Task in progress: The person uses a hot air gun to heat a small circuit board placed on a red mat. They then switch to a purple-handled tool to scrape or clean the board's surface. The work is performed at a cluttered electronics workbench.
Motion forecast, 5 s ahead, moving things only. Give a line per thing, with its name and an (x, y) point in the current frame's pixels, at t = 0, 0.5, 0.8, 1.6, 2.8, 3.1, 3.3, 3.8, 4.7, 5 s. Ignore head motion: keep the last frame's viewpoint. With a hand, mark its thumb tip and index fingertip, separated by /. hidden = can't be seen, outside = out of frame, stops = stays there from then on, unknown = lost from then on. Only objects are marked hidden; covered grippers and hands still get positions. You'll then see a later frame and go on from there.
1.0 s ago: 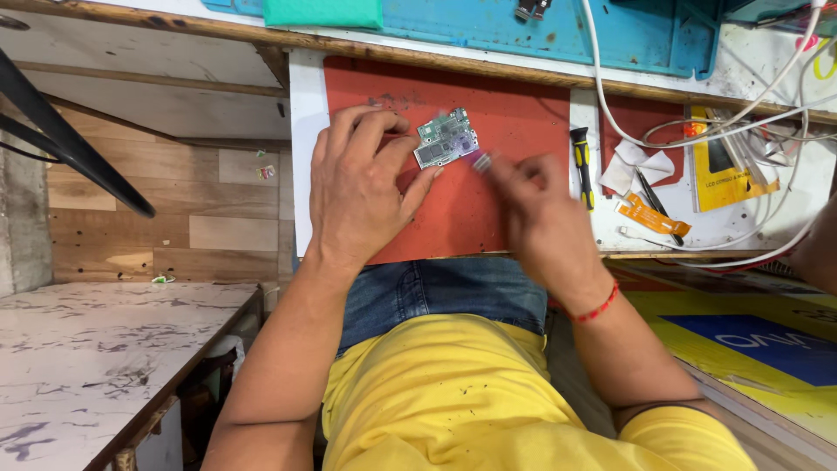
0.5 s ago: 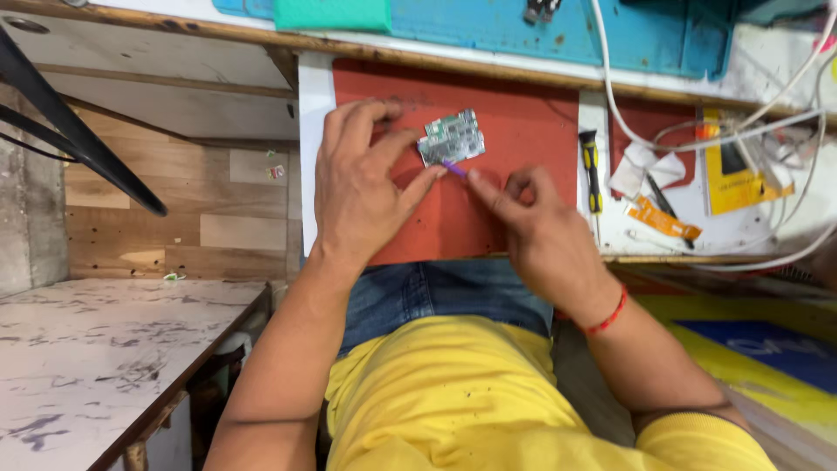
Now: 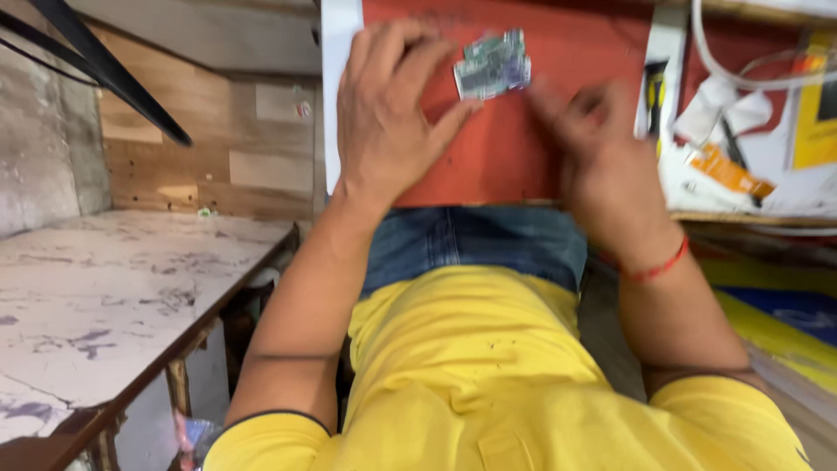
small green circuit board: (492, 67) (492, 62) (497, 62) (493, 69) (522, 79) (517, 60) (512, 71) (515, 67) (506, 51) (520, 57)
purple-handled toothbrush: (530, 86) (538, 53) (494, 113) (539, 55) (523, 84) (529, 90) (547, 85) (516, 110) (527, 96) (530, 102)
left hand: (471, 108)/(447, 48) (475, 100)/(456, 45) (465, 104)/(452, 46) (464, 107)/(459, 58) (496, 133)/(496, 98) (489, 121)/(486, 92) (490, 125)/(477, 90) (490, 110)/(468, 61) (510, 112)/(466, 85) (467, 82)/(496, 20)
right hand: (567, 135)/(529, 81) (571, 136)/(532, 81) (556, 155)/(524, 100) (570, 147)/(542, 85) (576, 145)/(537, 97) (580, 129)/(543, 88) (593, 127)/(545, 91) (585, 134)/(543, 92) (580, 148)/(546, 101) (591, 146)/(559, 100)

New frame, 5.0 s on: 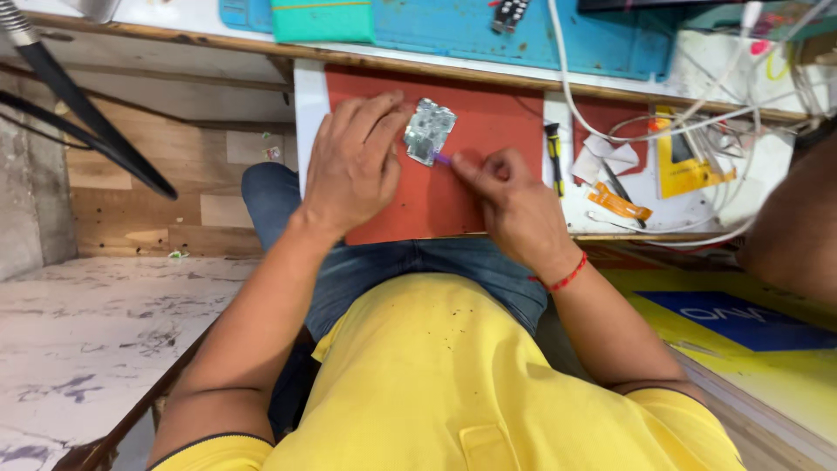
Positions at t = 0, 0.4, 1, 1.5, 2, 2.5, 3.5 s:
small green circuit board: (428, 131) (415, 137) (417, 136) (414, 143) (414, 168) (413, 151) (423, 170)
purple-handled toothbrush: (443, 160) (482, 151) (482, 149) (454, 129) (449, 155) (441, 137) (456, 162)
left hand: (392, 148)/(409, 107) (416, 155)/(422, 97) (428, 174)/(404, 126) (414, 172)/(386, 149) (417, 191)/(388, 159) (416, 185)/(390, 154) (425, 194)/(391, 165)
right hand: (491, 190)/(463, 158) (506, 184)/(497, 158) (515, 195)/(496, 155) (494, 188)/(460, 147) (484, 208)/(455, 170) (491, 194)/(459, 155) (500, 203)/(462, 169)

